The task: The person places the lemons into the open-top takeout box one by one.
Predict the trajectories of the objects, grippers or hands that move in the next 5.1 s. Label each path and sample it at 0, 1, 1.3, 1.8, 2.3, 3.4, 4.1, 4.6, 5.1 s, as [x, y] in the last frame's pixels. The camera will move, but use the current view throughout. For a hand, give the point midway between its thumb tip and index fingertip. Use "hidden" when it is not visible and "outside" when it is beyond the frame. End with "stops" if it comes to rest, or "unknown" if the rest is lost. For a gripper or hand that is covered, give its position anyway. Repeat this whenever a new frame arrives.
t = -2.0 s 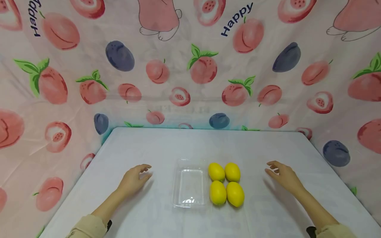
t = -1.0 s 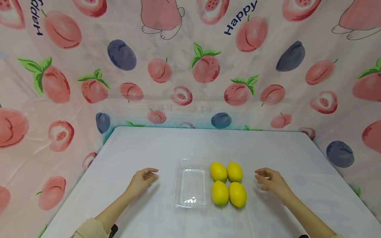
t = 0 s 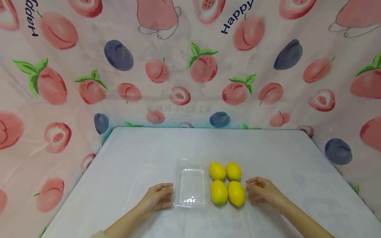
yellow lemon: [236, 194] [236, 194] [237, 194] [239, 194] [241, 189] [226, 177] [212, 171] [203, 168] [194, 167]
right hand: [247, 184] [239, 187] [239, 187] [241, 186] [244, 182] [229, 169] [214, 164] [205, 162] [196, 161]

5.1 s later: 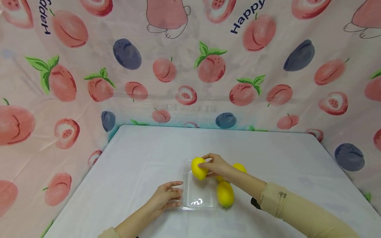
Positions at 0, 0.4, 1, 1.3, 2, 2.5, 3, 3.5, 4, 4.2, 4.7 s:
yellow lemon: [199, 168] [194, 172] stops
right hand: [201, 162] [195, 167] [197, 168] [198, 167] [201, 165] [208, 164] [220, 167] [227, 175] [229, 183] [228, 186] [227, 189]

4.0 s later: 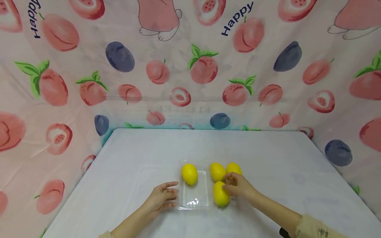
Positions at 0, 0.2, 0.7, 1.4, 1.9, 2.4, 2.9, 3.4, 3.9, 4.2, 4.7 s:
yellow lemon: [221, 194] [221, 194] [221, 195] [224, 194] [223, 191] [226, 186] [221, 183] [215, 180] [207, 180] [202, 181] [195, 187]
right hand: [224, 183] [223, 185] [223, 189] [225, 188] [225, 185] [228, 180] [223, 176] [216, 174] [209, 174] [203, 176] [197, 181]

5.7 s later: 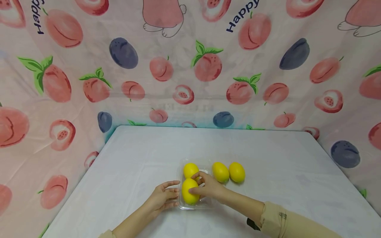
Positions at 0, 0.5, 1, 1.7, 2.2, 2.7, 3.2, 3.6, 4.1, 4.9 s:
right hand: [191, 186] [190, 187] [191, 188] [193, 188] [195, 187] [197, 185] [201, 180] [204, 179] [212, 174] [230, 164]

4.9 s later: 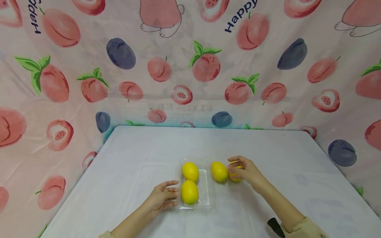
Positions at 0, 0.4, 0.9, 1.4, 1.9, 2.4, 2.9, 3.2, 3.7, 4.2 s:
yellow lemon: [235, 173] [235, 173] [235, 173] [236, 172] [236, 172] [237, 171] [237, 170] [237, 169] [238, 166] [238, 164]
right hand: [228, 164] [236, 159] [240, 158] [235, 162] [234, 165] [235, 164] [236, 162] [237, 161] [237, 158] [236, 157]

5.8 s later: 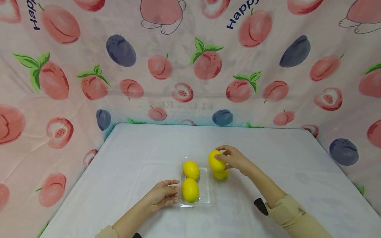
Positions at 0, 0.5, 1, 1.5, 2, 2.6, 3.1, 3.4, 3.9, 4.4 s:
yellow lemon: [217, 161] [212, 162] [208, 164] [205, 167] [205, 170] stops
right hand: [216, 154] [210, 155] [204, 158] [201, 161] [201, 165] [200, 165] [202, 163] [205, 163] [210, 164] [216, 164]

